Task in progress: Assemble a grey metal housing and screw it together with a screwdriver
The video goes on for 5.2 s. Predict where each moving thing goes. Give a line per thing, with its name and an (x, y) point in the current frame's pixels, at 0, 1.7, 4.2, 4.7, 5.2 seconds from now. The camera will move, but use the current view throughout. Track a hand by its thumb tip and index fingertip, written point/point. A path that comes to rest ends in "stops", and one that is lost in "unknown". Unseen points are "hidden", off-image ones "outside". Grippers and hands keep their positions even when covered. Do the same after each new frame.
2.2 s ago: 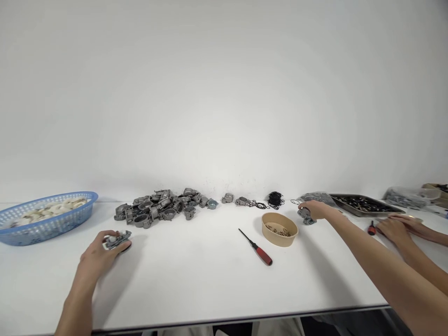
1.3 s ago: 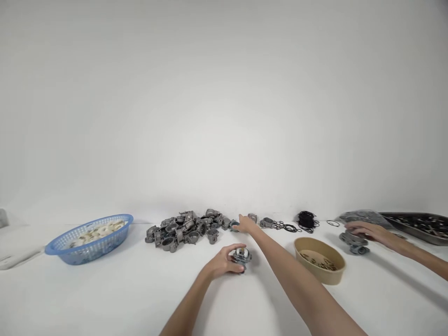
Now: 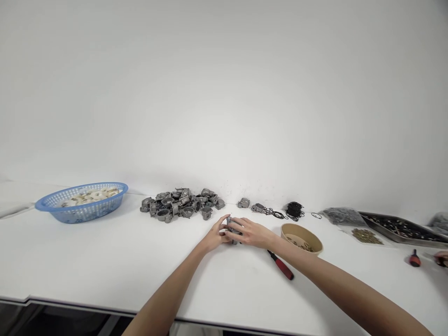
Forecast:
grey metal housing cover: (231, 224) (239, 229) stops

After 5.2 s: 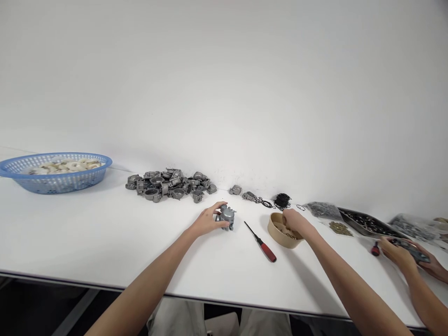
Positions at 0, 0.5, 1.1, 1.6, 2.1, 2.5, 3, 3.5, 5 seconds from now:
grey metal housing cover: (227, 214) (228, 215) (227, 214) (227, 214) (228, 216) (228, 216) (228, 218) (228, 216) (232, 222)
red-handled screwdriver: (261, 243) (261, 243) (261, 243) (261, 243) (261, 243) hidden hidden hidden (262, 207)
left hand: (229, 224)/(228, 204) (230, 228)/(227, 205) (230, 226)/(227, 209) (229, 226)/(227, 207) (227, 225)/(232, 209) (228, 222)/(231, 211) (232, 225)/(232, 211) (230, 226)/(232, 210) (232, 229)/(230, 215)

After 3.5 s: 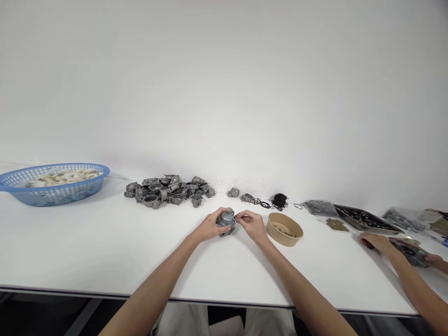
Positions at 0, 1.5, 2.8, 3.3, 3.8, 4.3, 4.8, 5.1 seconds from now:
red-handled screwdriver: hidden (259, 208) (256, 219) stops
right hand: (237, 218)/(238, 219) (266, 202)/(267, 202) (260, 215)/(262, 214) stops

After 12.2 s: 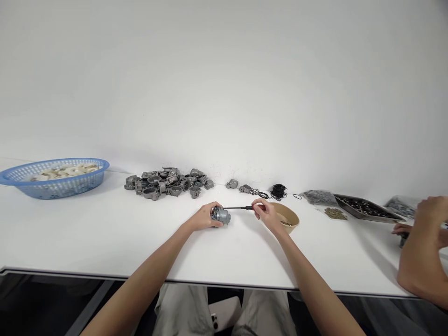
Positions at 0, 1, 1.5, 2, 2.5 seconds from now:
grey metal housing body: (220, 216) (221, 210) (223, 211) (277, 188) (301, 207)
grey metal housing cover: (225, 217) (222, 205) (224, 207) (277, 185) (301, 204)
left hand: (223, 225)/(222, 210) (228, 215)/(218, 204) (229, 220)/(219, 206) (222, 225)/(226, 212) (221, 225)/(226, 218)
right hand: (255, 204)/(255, 206) (248, 211)/(245, 209) (222, 214)/(224, 197) (271, 190)/(275, 184) (298, 206)/(301, 199)

